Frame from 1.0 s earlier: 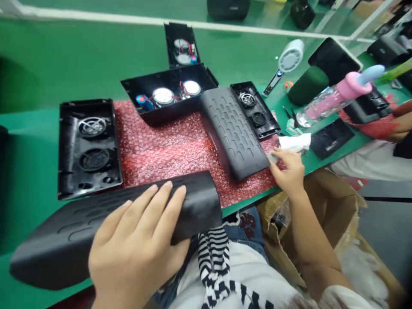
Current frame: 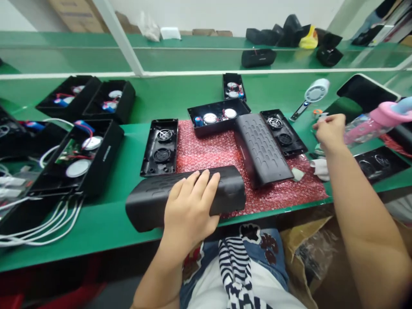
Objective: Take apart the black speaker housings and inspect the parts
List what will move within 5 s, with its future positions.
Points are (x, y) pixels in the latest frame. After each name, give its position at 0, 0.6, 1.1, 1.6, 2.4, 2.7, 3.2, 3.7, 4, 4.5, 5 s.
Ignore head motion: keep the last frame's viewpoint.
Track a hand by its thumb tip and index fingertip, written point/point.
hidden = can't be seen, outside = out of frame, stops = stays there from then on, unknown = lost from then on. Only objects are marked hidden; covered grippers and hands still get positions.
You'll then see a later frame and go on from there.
long black speaker housing: (187, 197) (186, 194) (185, 193) (182, 195) (180, 194) (179, 193) (183, 194) (184, 194) (183, 195) (181, 193) (178, 194)
small white squeeze bottle: (321, 121) (232, 156) (232, 162) (254, 161) hidden hidden hidden hidden hidden hidden hidden
white cloth: (321, 168) (321, 168) (321, 168) (321, 168) (319, 163) (331, 164) (228, 162) (217, 169) (216, 171) (214, 166) (211, 162)
right hand: (315, 117)/(313, 120) (241, 126)/(220, 147) (234, 136)/(224, 162) (255, 137)/(243, 165) (312, 153)/(316, 150) (320, 167)/(330, 164) (260, 139)/(247, 155) (228, 165)/(231, 164) (228, 168)/(235, 170) (227, 164)/(239, 177) (219, 163)/(233, 174)

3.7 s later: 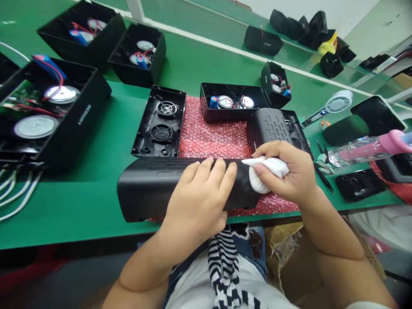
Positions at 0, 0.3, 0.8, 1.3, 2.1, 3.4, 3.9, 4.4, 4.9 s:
long black speaker housing: (190, 187) (188, 187) (187, 185) (185, 186) (182, 195) (186, 173) (188, 173) (188, 179) (188, 190)
white cloth: (267, 173) (273, 175) (266, 168) (258, 163) (259, 178) (275, 167) (269, 166) (270, 174) (267, 175)
left hand: (224, 195)/(234, 164) (223, 196)/(234, 166) (224, 196)/(234, 166) (222, 194)/(232, 165) (232, 205)/(236, 181) (226, 185)/(227, 171) (225, 183)/(227, 168) (220, 189)/(227, 168) (222, 200)/(234, 171)
right hand: (255, 164)/(259, 163) (258, 168)/(266, 172) (254, 162)/(267, 180) (245, 160)/(259, 175) (248, 168)/(261, 183) (252, 161)/(265, 174) (252, 163)/(260, 178) (259, 167)/(269, 185) (265, 172)/(272, 187)

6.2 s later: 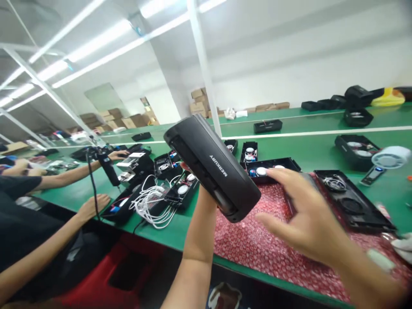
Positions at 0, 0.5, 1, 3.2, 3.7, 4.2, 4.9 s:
long black speaker housing: hidden (215, 173) (221, 158) (302, 165) (256, 141) (267, 144) (272, 146)
right hand: (261, 207)/(265, 175) (233, 203)/(235, 168) (244, 184)/(249, 158) (316, 148)/(287, 167) (275, 158)/(265, 144) unknown

